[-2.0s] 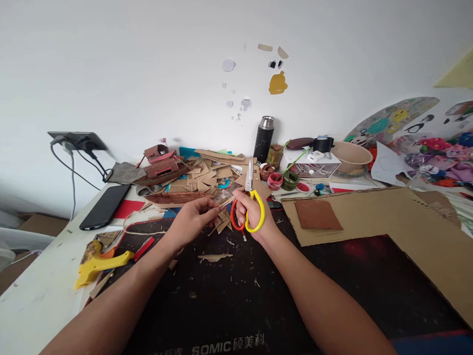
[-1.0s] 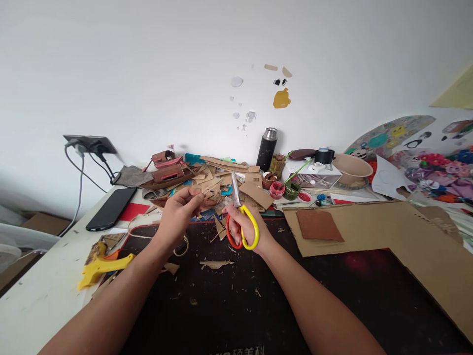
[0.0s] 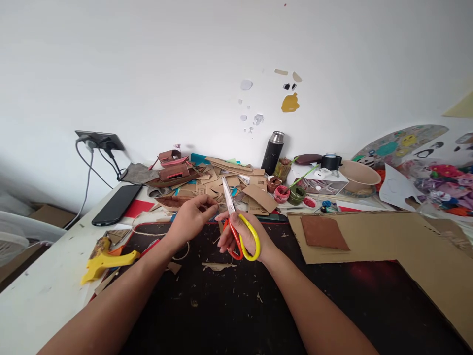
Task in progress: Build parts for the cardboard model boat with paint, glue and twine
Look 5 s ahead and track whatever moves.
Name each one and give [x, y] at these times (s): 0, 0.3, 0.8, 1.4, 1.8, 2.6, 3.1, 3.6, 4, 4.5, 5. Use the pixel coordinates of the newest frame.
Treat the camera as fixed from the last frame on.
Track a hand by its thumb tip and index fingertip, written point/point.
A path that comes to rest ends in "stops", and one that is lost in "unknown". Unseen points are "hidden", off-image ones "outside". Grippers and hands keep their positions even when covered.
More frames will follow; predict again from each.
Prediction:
red and yellow handled scissors: [235, 220] [230, 224] [225, 232] [236, 219] [232, 220] [227, 226] [226, 228] stops
length of beige twine: [183, 252] [185, 248] [185, 244] [186, 245] [187, 243] [188, 243] [189, 244] [187, 244] [187, 245] [149, 227] [150, 227]
small thin stick: [218, 202] [212, 193] [207, 187] [210, 189] [210, 186] [212, 190] [209, 193] [203, 190] [205, 192] [212, 199] [213, 200]
left hand: [218, 205]/[215, 211] [211, 196]/[208, 200] [204, 191]/[201, 196] [205, 192]/[202, 197] [205, 192]/[203, 196] [209, 194]/[208, 198] [204, 196]/[205, 196] [201, 192]/[203, 192] [201, 194]/[202, 194] [209, 200]/[209, 201] [210, 201]/[211, 201]
right hand: [232, 208]/[215, 220] [228, 219]/[210, 222] [219, 229]/[203, 232] [230, 202]/[221, 219] [229, 208]/[213, 222] [218, 214]/[210, 229] [212, 220]/[211, 235] [206, 228]/[209, 236] [206, 230]/[209, 238] [206, 228]/[212, 238] [206, 229]/[214, 239]

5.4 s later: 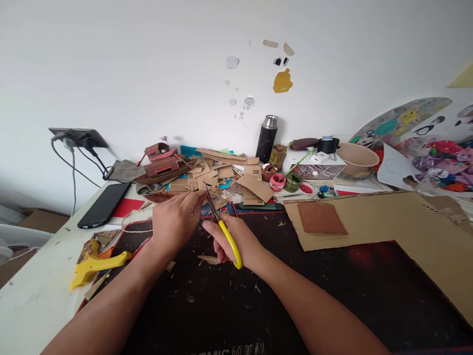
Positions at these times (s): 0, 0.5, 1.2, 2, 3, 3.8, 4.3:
red and yellow handled scissors: [220, 223] [221, 222] [221, 222] [222, 225] [239, 204] stops
length of beige twine: [137, 226] [137, 226] [137, 226] [138, 227] [138, 232] [146, 230] [178, 247]
small thin stick: [205, 194] [206, 194] [205, 196] [207, 200] [210, 200] [215, 199] [217, 200]
left hand: [201, 196]/[204, 194] [202, 196]/[204, 196] [201, 196]/[203, 197] [202, 200]/[203, 200] [204, 204]/[205, 201] [208, 206]/[211, 207] [214, 200]/[213, 201]
right hand: [199, 223]/[210, 233] [197, 223]/[211, 232] [198, 223]/[212, 234] [202, 227]/[213, 235] [224, 198]/[225, 208] [219, 203]/[226, 210] [220, 202]/[226, 209]

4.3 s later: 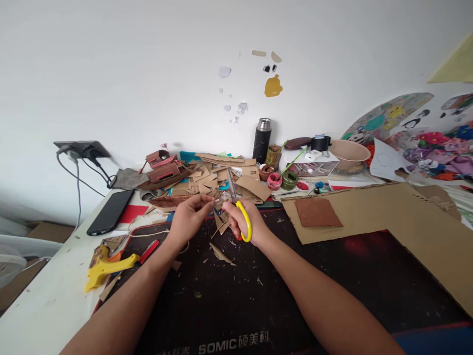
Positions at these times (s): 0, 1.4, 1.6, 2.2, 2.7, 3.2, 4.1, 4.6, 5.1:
length of beige twine: [183, 247] [192, 254] [192, 256] [192, 251] [192, 263] [191, 250] stops
small thin stick: [217, 201] [221, 209] [221, 210] [223, 208] [226, 206] [224, 209] stops
left hand: [215, 201]/[213, 202] [228, 211]/[220, 217] [226, 212]/[219, 220] [225, 210]/[222, 225] [220, 264]/[226, 262] [227, 213]/[226, 231] [226, 211]/[222, 222] stops
right hand: [221, 202]/[226, 209] [219, 206]/[225, 210] [219, 205]/[225, 211] [224, 200]/[230, 205] [227, 197]/[232, 201] [226, 199]/[230, 204] [222, 201]/[227, 207] [221, 203]/[226, 210] [220, 204]/[227, 211]

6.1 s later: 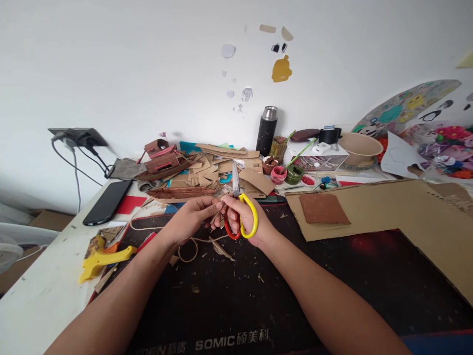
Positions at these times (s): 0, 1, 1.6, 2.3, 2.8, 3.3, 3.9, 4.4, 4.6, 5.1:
red and yellow handled scissors: [239, 201] [244, 198] [243, 198] [244, 197] [240, 199] [241, 198] [219, 219] [213, 265] stops
small thin stick: [222, 202] [222, 199] [221, 197] [218, 196] [216, 196] [216, 195] [173, 168] [181, 173] [194, 178] [204, 191]
left hand: [228, 204]/[221, 218] [223, 201]/[221, 208] [217, 199]/[217, 194] [210, 192]/[210, 193] [211, 191]/[211, 192] [209, 191]/[208, 193] [164, 166]/[164, 170] [171, 169]/[173, 172] [185, 176]/[185, 178] [197, 187]/[195, 191]
right hand: [222, 194]/[228, 207] [227, 191]/[233, 197] [227, 191]/[232, 197] [228, 188]/[230, 197] [221, 195]/[228, 200] [224, 192]/[230, 200] [195, 226]/[207, 229] [213, 281]/[216, 261] [212, 249]/[213, 245] [211, 201]/[211, 194]

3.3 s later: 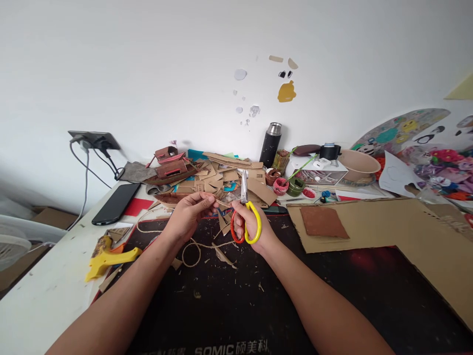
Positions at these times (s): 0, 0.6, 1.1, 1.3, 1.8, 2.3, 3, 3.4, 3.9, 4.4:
red and yellow handled scissors: [245, 207] [223, 225] [215, 271] stops
small thin stick: [222, 202] [185, 175] [192, 180] [203, 185] [211, 198] [214, 202] [218, 204] [222, 206] [221, 206] [225, 203]
left hand: [217, 198]/[214, 200] [178, 174]/[176, 176] [184, 176]/[184, 179] [196, 183]/[195, 185] [205, 194]/[203, 198] [210, 197]/[206, 201] [212, 199]/[211, 202] [223, 207]/[222, 205] [220, 202]/[217, 206] [226, 202]/[224, 205]
right hand: [230, 200]/[234, 208] [203, 231]/[212, 235] [215, 287]/[218, 267] [215, 254]/[217, 251] [217, 207]/[217, 201] [218, 206]/[217, 205] [222, 204]/[223, 211] [221, 207]/[224, 215] [224, 206]/[225, 211] [226, 204]/[227, 211]

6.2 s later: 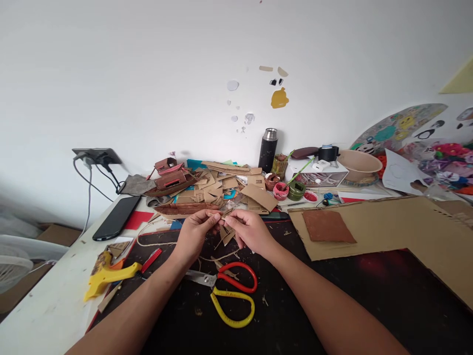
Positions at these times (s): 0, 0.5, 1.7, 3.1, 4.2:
right hand: [223, 217]/[226, 226] [227, 211]/[233, 228] [229, 209]/[232, 222] [227, 211]/[228, 217] [223, 218]/[227, 223]

